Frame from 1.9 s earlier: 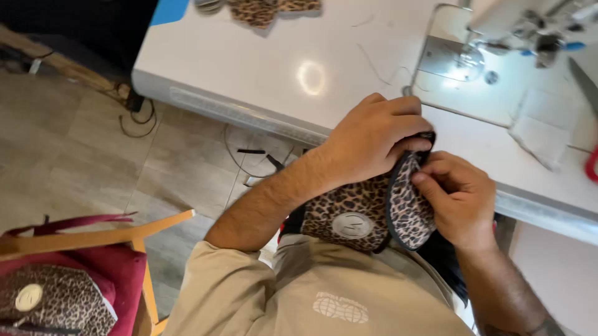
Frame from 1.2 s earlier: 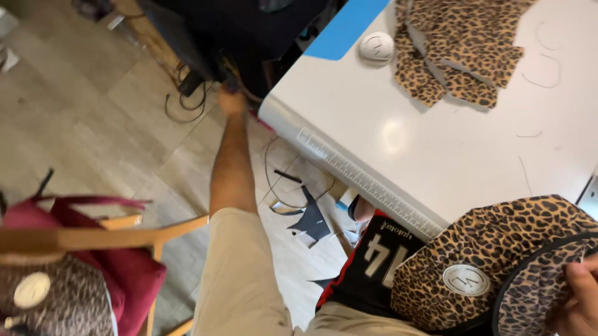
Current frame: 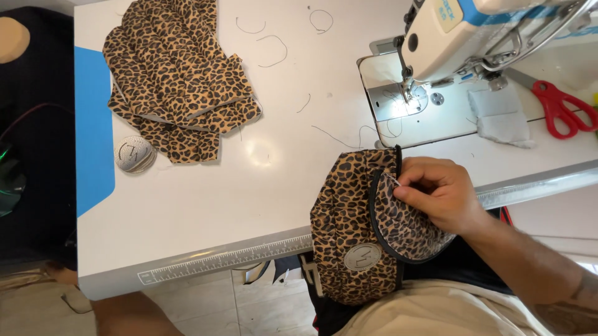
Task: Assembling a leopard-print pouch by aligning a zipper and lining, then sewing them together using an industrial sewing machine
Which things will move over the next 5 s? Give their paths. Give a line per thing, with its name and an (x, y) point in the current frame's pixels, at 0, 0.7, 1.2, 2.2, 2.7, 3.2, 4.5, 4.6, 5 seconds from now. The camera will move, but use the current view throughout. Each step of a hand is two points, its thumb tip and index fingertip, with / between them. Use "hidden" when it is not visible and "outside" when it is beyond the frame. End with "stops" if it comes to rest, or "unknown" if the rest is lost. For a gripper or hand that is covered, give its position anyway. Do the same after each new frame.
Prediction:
leopard-print zippered pouch: (369, 224) (461, 273) (499, 269) (462, 260) (451, 270) (458, 288) (465, 303) (465, 303) (474, 310)
silver zipper slider: hidden hidden hidden hidden hidden outside (491, 224) (491, 224) (480, 228)
left hand: (94, 263)/(84, 267) (463, 205)/(464, 179) (539, 212)/(523, 206) (451, 260)/(447, 255) (446, 265)/(437, 264) (463, 258)/(446, 252) (473, 231)/(474, 225) (477, 232)/(476, 226) (487, 236)/(484, 203)
right hand: (393, 191)/(400, 193) (462, 237)/(471, 235) (517, 216)/(523, 218) outside outside outside (491, 226)/(490, 212) (493, 226)/(487, 211) (490, 229)/(476, 216)

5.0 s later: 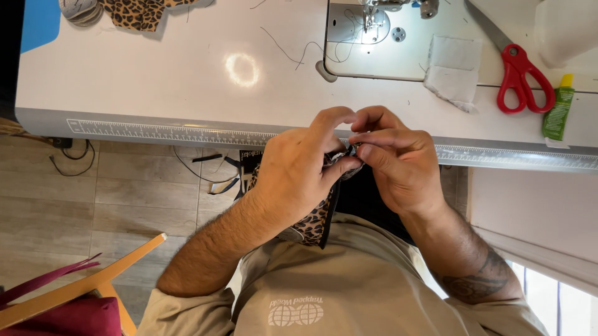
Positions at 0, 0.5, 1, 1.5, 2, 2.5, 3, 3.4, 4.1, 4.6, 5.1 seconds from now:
leopard-print zippered pouch: (313, 210) (308, 213) (309, 213) (307, 205) (306, 211) (305, 214) (299, 206) (303, 198) (305, 208) (306, 211) (306, 213)
silver zipper slider: (352, 148) (348, 149) (347, 151) (335, 156) (331, 162) (324, 159) (316, 156) (315, 150) (321, 175) stops
left hand: (356, 158)/(351, 118) (357, 167)/(358, 115) (353, 166)/(353, 118) (341, 165)/(332, 140) (337, 173)/(330, 133) (326, 171)/(337, 145) (311, 159)/(317, 145) (307, 147)/(318, 137) (317, 170)/(313, 155) (322, 175)/(325, 160) (320, 171)/(324, 164)
right hand: (358, 150)/(354, 138) (356, 152)/(348, 140) (351, 153)/(346, 138) (350, 164)/(354, 155) (342, 163)/(349, 160) (336, 157)/(343, 158) (343, 150)/(341, 147) (342, 143)/(338, 137) (332, 179)/(332, 157) (337, 179)/(338, 147) (334, 184)/(328, 144)

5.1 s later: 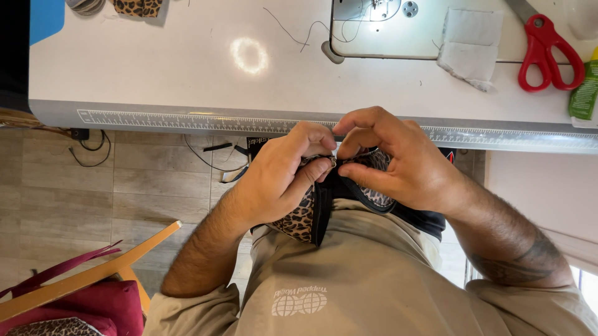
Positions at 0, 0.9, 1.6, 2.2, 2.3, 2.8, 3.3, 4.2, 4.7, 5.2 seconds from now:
silver zipper slider: (332, 161) (339, 161) (337, 163) (336, 166) (336, 167) (338, 164) (341, 170) (344, 179) (339, 173) (335, 176)
left hand: (326, 158)/(331, 150) (332, 154)/(339, 149) (333, 151)/(333, 151) (330, 154)/(329, 157) (329, 156)/(329, 160) (331, 155)/(335, 153) (330, 165)/(326, 166) (336, 180)/(330, 179) (333, 171)/(328, 172) (331, 169)/(325, 170)
right hand: (341, 171)/(335, 129) (344, 158)/(340, 151) (346, 166)/(352, 132) (344, 170)/(351, 131) (344, 170)/(351, 132) (342, 165)/(344, 151) (347, 168)/(346, 157) (349, 172)/(343, 174) (342, 172)/(341, 161) (340, 166)/(342, 172)

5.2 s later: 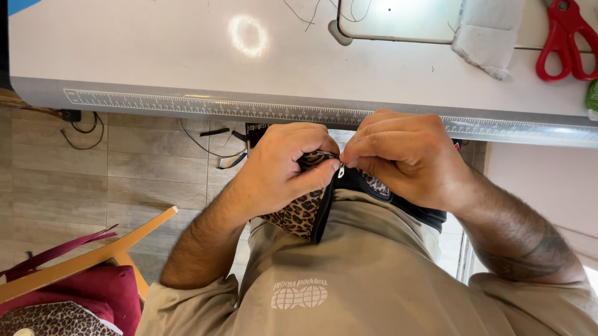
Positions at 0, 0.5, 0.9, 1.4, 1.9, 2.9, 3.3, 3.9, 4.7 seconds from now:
leopard-print zippered pouch: (313, 198) (318, 196) (318, 192) (311, 193) (317, 196) (319, 127) (286, 133) (309, 122) (380, 83)
silver zipper slider: (341, 168) (344, 163) (342, 159) (356, 173) (365, 185) (325, 171) (286, 171) (210, 144) hidden
left hand: (337, 159)/(330, 161) (342, 157)/(335, 160) (341, 146)/(338, 149) (343, 164)/(341, 133) (337, 167)/(349, 149) (322, 174)/(325, 166) (284, 171)/(284, 165) (207, 152)/(212, 128) (210, 138)/(225, 131)
right hand: (347, 158)/(349, 164) (344, 161)/(348, 156) (344, 149)/(343, 145) (359, 181)/(340, 157) (367, 189)/(351, 183) (388, 133)/(390, 116) (385, 147)/(416, 92) (388, 111)/(387, 107) (446, 74)/(445, 79)

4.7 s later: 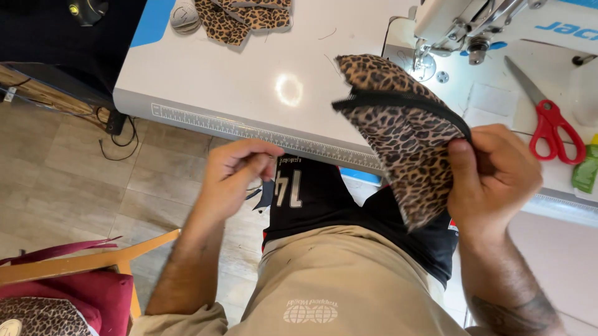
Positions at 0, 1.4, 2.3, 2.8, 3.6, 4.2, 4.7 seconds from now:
leopard-print zippered pouch: (406, 135) (315, 180) (332, 219) (338, 225) (321, 214) (309, 221) (312, 229)
left hand: (267, 157)/(280, 153) (235, 135)/(243, 128) (348, 198)/(344, 191) (349, 205)/(343, 199) (329, 201)/(328, 202) (336, 188)/(331, 181) (344, 200)/(342, 190)
right hand: (456, 135)/(455, 139) (410, 148)/(395, 127) (356, 200)/(353, 196) (361, 193)/(354, 189) (371, 177)/(358, 162) (372, 197)/(368, 188) (359, 201)/(361, 191)

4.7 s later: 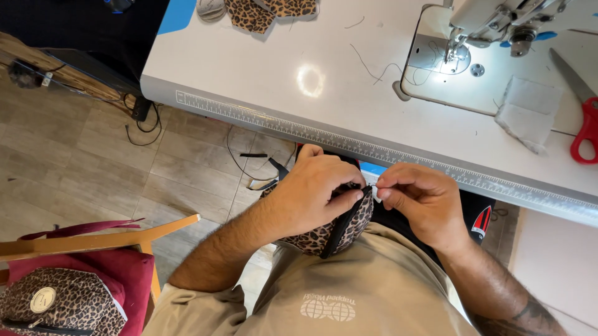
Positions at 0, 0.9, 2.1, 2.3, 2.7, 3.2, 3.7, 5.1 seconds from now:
silver zipper slider: (376, 189) (384, 178) (382, 198) (386, 198) (381, 194) (387, 184) (378, 186) (382, 182)
right hand: (379, 196)/(381, 186) (392, 178)/(386, 170) (383, 206)/(387, 197) (388, 201)/(390, 197) (381, 205)/(390, 194) (387, 186)/(391, 181) (377, 186)/(383, 182) (370, 188)/(382, 182)

